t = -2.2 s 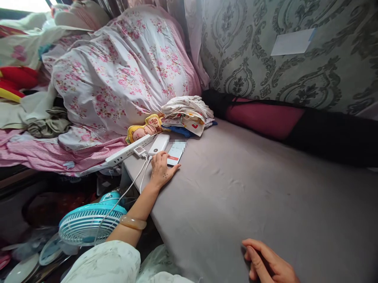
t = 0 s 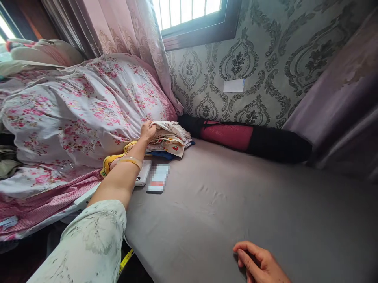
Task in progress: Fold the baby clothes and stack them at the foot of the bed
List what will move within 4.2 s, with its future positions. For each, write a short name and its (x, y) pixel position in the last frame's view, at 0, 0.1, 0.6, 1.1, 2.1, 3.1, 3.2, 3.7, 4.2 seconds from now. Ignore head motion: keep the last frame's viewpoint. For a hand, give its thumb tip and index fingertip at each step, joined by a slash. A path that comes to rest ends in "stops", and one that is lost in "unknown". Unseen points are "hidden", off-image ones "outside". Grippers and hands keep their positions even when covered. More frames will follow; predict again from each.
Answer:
white patterned baby shirt: (167, 128) (168, 127) (193, 144) (217, 166) (237, 189) (247, 199) (247, 199) (241, 191) (244, 194)
left hand: (154, 125)/(156, 127) (158, 122)/(160, 123) (191, 124)/(190, 126) (221, 146)/(218, 148) (242, 179)/(238, 169) (233, 181)/(229, 179) (231, 178)/(227, 178) (226, 166)/(222, 167) (233, 172)/(226, 176)
right hand: (235, 248)/(233, 258) (234, 244)/(232, 253) (232, 197)/(229, 200) (226, 179)/(226, 175) (248, 187)/(241, 178) (276, 202)/(270, 189) (276, 200)/(271, 189) (272, 195)/(276, 197) (273, 182)/(268, 192)

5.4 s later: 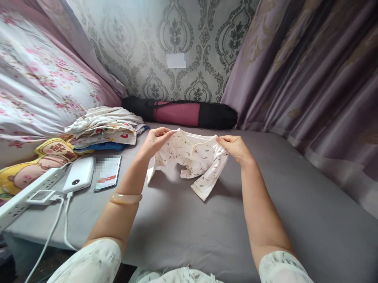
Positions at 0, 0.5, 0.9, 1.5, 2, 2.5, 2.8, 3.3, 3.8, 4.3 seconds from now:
white patterned baby shirt: (191, 155) (201, 149) (204, 143) (210, 153) (212, 146) (216, 161) (215, 150) (214, 142) (203, 185) (200, 191)
left hand: (176, 133)/(175, 137) (174, 112)/(173, 114) (184, 115)/(180, 116) (181, 110)/(177, 113) (186, 120)/(183, 121) (189, 120)/(186, 121) (193, 115)/(188, 117) (187, 110)/(185, 112) (185, 141)/(184, 144) (187, 155)/(186, 158)
right hand: (215, 138)/(214, 141) (247, 129)/(237, 127) (240, 127)/(238, 129) (251, 119)/(244, 125) (248, 128)/(241, 130) (249, 126)/(243, 130) (243, 123)/(240, 127) (251, 119)/(246, 122) (228, 148)/(232, 153) (220, 159)/(219, 161)

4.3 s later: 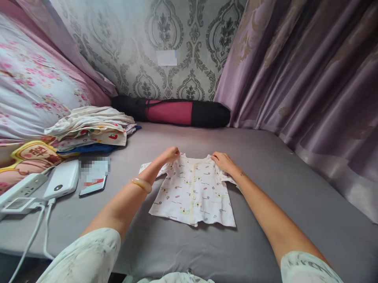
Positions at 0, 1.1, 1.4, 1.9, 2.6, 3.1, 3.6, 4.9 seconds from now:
white patterned baby shirt: (193, 190) (194, 170) (193, 170) (193, 170) (196, 171) (194, 168) stops
left hand: (179, 155)/(179, 157) (186, 141)/(183, 143) (183, 142)/(180, 144) (181, 142)/(179, 144) (212, 153)/(216, 153) (217, 156)/(218, 150) (219, 158)/(219, 151) (219, 160)/(218, 151)
right hand: (213, 157)/(212, 159) (211, 146)/(211, 147) (210, 146)/(211, 147) (209, 145)/(209, 145) (235, 174)/(240, 168) (251, 164)/(243, 162) (258, 169)/(253, 168) (221, 156)/(220, 151)

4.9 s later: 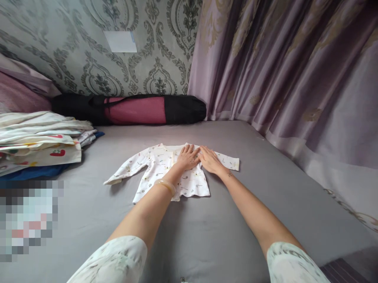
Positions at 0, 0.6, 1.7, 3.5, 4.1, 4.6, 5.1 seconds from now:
left hand: (200, 158)/(198, 148) (201, 158)/(199, 149) (132, 170)/(133, 163) (105, 166)/(108, 160) (116, 164)/(120, 160) (133, 164)/(133, 156) (114, 166)/(113, 158)
right hand: (200, 154)/(200, 148) (220, 161)/(223, 155) (180, 149)/(187, 143) (148, 155)/(149, 147) (147, 155)/(149, 147) unknown

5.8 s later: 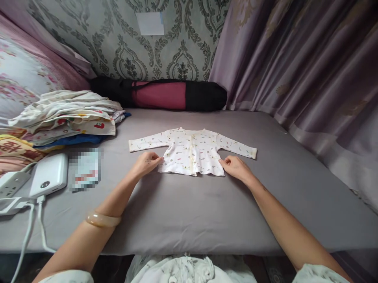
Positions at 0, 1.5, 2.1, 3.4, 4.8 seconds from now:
left hand: (163, 159)/(159, 163) (194, 156)/(194, 160) (216, 157)/(218, 152) (164, 148)/(168, 146) (186, 145)/(191, 143)
right hand: (220, 161)/(224, 167) (209, 162)/(203, 163) (227, 146)/(221, 146) (192, 149)/(189, 146) (236, 140)/(231, 139)

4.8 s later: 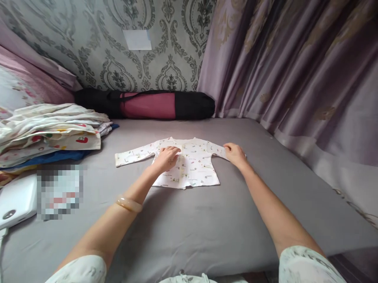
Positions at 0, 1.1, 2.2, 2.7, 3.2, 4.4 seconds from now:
left hand: (176, 156)/(181, 153) (213, 155)/(209, 144) (179, 141)/(179, 142) (177, 140)/(176, 137) (176, 144)/(179, 142) (173, 152)/(176, 148)
right hand: (226, 148)/(221, 147) (239, 131)/(239, 135) (194, 137)/(196, 136) (187, 132)/(185, 139) (206, 138)/(202, 138) (192, 143)/(197, 139)

